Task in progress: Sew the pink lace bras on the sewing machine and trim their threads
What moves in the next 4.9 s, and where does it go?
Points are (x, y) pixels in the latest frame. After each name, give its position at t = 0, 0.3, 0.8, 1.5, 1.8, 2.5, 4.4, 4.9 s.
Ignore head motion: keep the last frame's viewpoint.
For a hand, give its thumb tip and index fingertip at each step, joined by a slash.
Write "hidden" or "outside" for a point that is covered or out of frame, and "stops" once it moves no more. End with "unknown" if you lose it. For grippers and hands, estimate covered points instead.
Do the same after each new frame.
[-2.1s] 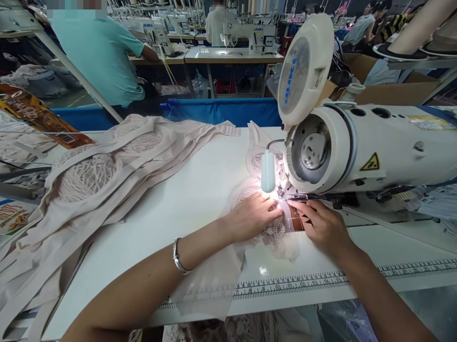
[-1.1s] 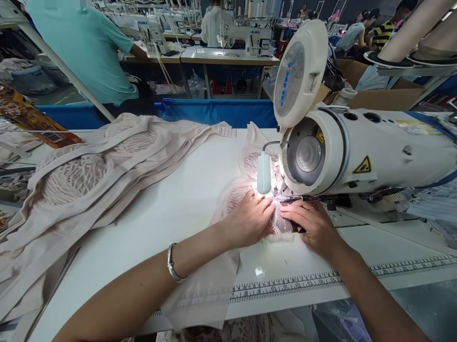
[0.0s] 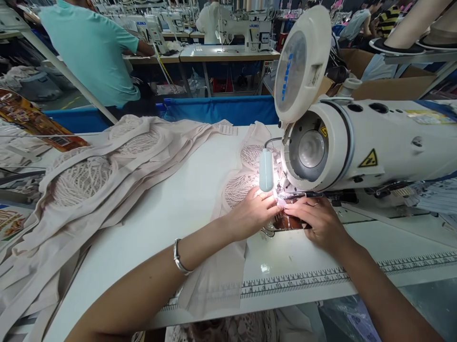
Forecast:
pink lace bra: (245, 177) (243, 173) (239, 170) (244, 157) stops
pink lace bra: (111, 159) (111, 159) (111, 159) (93, 166) hidden (269, 275) (241, 246) (250, 256)
small thread snips: hidden hidden (304, 216) hidden hidden (290, 287) hidden (273, 280)
left hand: (269, 209)/(279, 210) (264, 203)/(278, 204) (258, 194)/(260, 192) (58, 174)/(53, 163) outside (273, 313)/(259, 315) unknown

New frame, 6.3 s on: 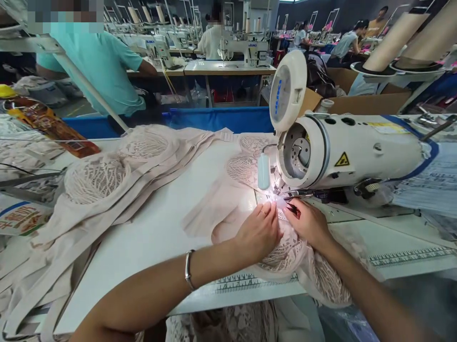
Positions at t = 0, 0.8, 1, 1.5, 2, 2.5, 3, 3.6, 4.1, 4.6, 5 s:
pink lace bra: (296, 252) (296, 253) (296, 254) (296, 254) (294, 256) (298, 255) (298, 254) (291, 246) (285, 240) (282, 239) (284, 235)
small thread snips: (291, 208) (285, 219) (284, 220) (282, 219) (282, 218) (283, 217) (289, 214) (284, 214) (292, 217) (300, 228) (295, 223)
left hand: (284, 230)/(277, 210) (283, 232)/(280, 209) (283, 232)/(281, 208) (282, 232)/(279, 206) (281, 229)/(279, 204) (281, 230)/(278, 204) (276, 237)/(286, 223) (265, 222)/(278, 226) (276, 227)/(271, 221) (278, 228)/(274, 225) (281, 229)/(278, 226)
right hand: (286, 207)/(289, 211) (290, 214)/(278, 202) (290, 216)/(277, 202) (290, 216)/(277, 202) (290, 217)/(277, 201) (291, 218)/(278, 201) (295, 215)/(285, 207) (294, 213)/(279, 207) (300, 217)/(288, 215) (295, 220)/(302, 230) (302, 224)/(280, 204)

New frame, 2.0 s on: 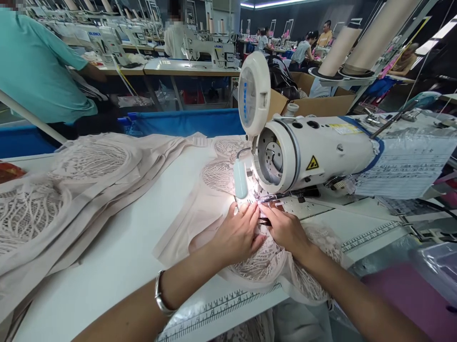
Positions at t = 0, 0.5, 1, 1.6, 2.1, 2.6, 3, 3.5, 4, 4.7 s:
pink lace bra: (280, 258) (283, 256) (284, 256) (276, 249) (270, 244) (267, 243) (268, 239) (267, 236) (266, 233) (267, 231)
small thread snips: (265, 221) (265, 220) (271, 216) (266, 217) (274, 219) (282, 229) (278, 224) (276, 221) (275, 218) (284, 218)
left hand: (265, 233)/(260, 208) (265, 234)/(259, 208) (261, 242)/(269, 225) (249, 229)/(262, 230) (259, 233)/(254, 227) (262, 234)/(257, 230) (265, 234)/(262, 231) (262, 230)/(257, 224) stops
right hand: (273, 219)/(259, 204) (273, 219)/(259, 204) (276, 216)/(266, 209) (276, 214)/(261, 210) (281, 217)/(270, 218) (277, 221)/(284, 230) (284, 224)/(262, 206) (280, 218)/(261, 207) (278, 216)/(260, 206) (281, 217)/(272, 207)

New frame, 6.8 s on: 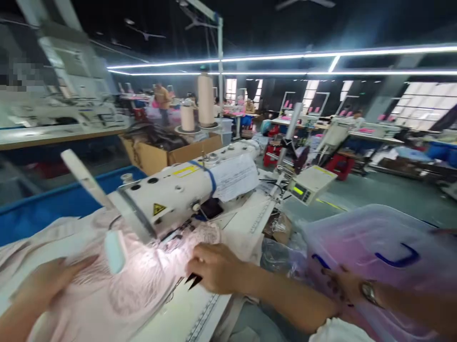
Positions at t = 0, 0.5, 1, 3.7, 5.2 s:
small thread snips: (193, 279) (247, 270) (47, 337) outside outside
right hand: (192, 274)/(193, 273) (191, 282)/(195, 299) (38, 311)/(44, 328) outside outside

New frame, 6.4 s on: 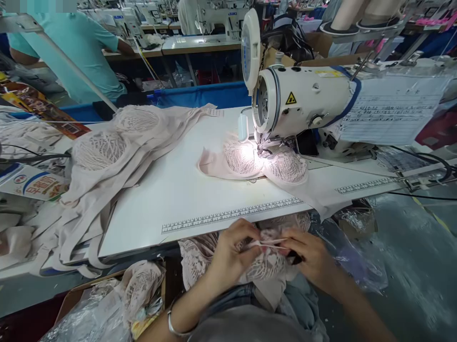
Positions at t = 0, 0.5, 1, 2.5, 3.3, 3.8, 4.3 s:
pink lace bra: (270, 256) (265, 251) (265, 248) (286, 261) (282, 258) stops
small thread snips: (296, 256) (324, 246) (325, 235) (321, 242) (315, 234) (311, 240) hidden
left hand: (265, 247)/(262, 247) (243, 232)/(243, 234) (245, 234)/(243, 236) (280, 249)/(268, 260) (297, 236)/(289, 247) (291, 236)/(288, 245) (295, 238)/(290, 247)
right hand: (290, 244)/(285, 257) (303, 235)/(309, 245) (304, 229)/(304, 235) (301, 238)/(310, 245) (314, 229)/(307, 243) (292, 233)/(290, 235) (294, 229)/(292, 229)

